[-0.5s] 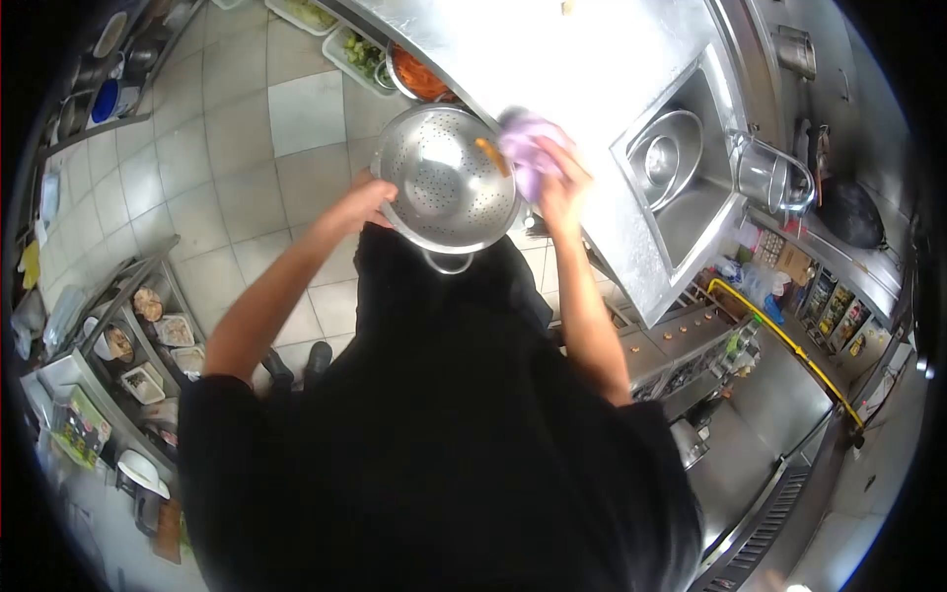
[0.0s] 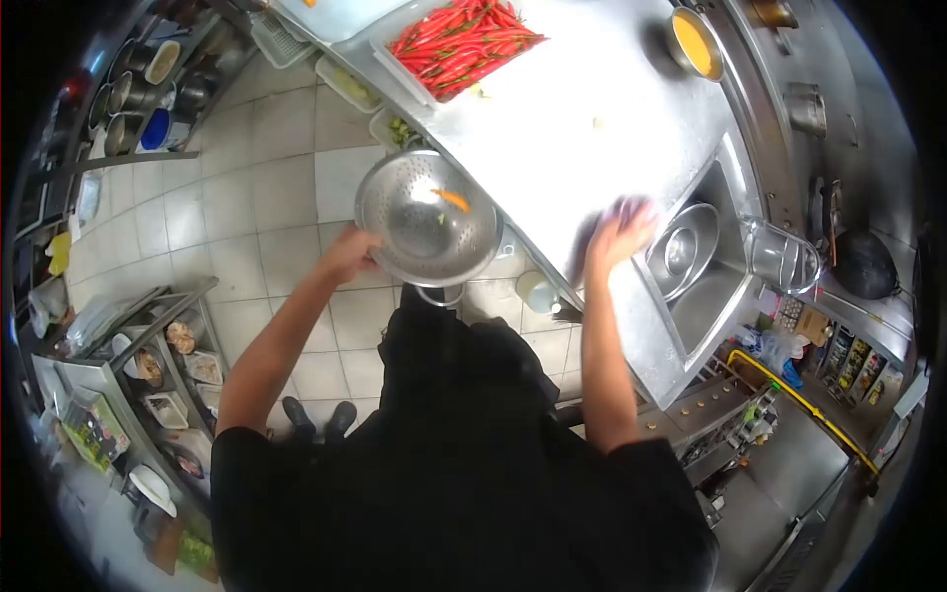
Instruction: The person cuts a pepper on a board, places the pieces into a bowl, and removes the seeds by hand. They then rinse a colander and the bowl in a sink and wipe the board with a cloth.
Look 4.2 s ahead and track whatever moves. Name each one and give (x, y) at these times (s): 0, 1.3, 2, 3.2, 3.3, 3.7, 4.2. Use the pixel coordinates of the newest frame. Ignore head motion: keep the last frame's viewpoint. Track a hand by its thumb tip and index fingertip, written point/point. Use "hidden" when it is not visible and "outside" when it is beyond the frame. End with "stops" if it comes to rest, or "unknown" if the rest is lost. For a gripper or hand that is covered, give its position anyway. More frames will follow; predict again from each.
steel colander: (428, 218) (414, 229) (458, 284) (570, 169) (575, 147) hidden hidden
purple cloth: (624, 219) (472, 212) (719, 195) (663, 173) (663, 173) hidden hidden
left hand: (381, 243)/(387, 227) (334, 224)/(330, 234) (374, 332)/(372, 310) (533, 202)/(519, 160) (516, 195)/(461, 159) (208, 244)/(209, 237) (172, 252)/(175, 249)
right hand: (625, 224)/(651, 205) (452, 227)/(449, 207) (719, 219)/(730, 199) (704, 153)/(708, 123) (708, 119)/(708, 81) unknown

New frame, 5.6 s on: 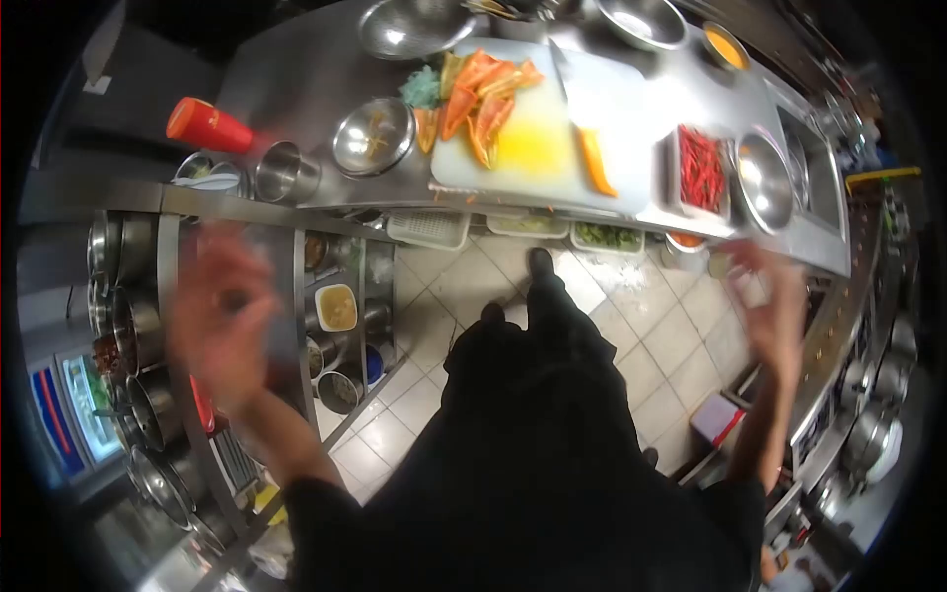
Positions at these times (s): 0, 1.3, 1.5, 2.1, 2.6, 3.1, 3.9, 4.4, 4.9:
plastic mug with orange inside and a spoon: hidden hidden hidden hidden hidden hidden (649, 525) (731, 562) outside

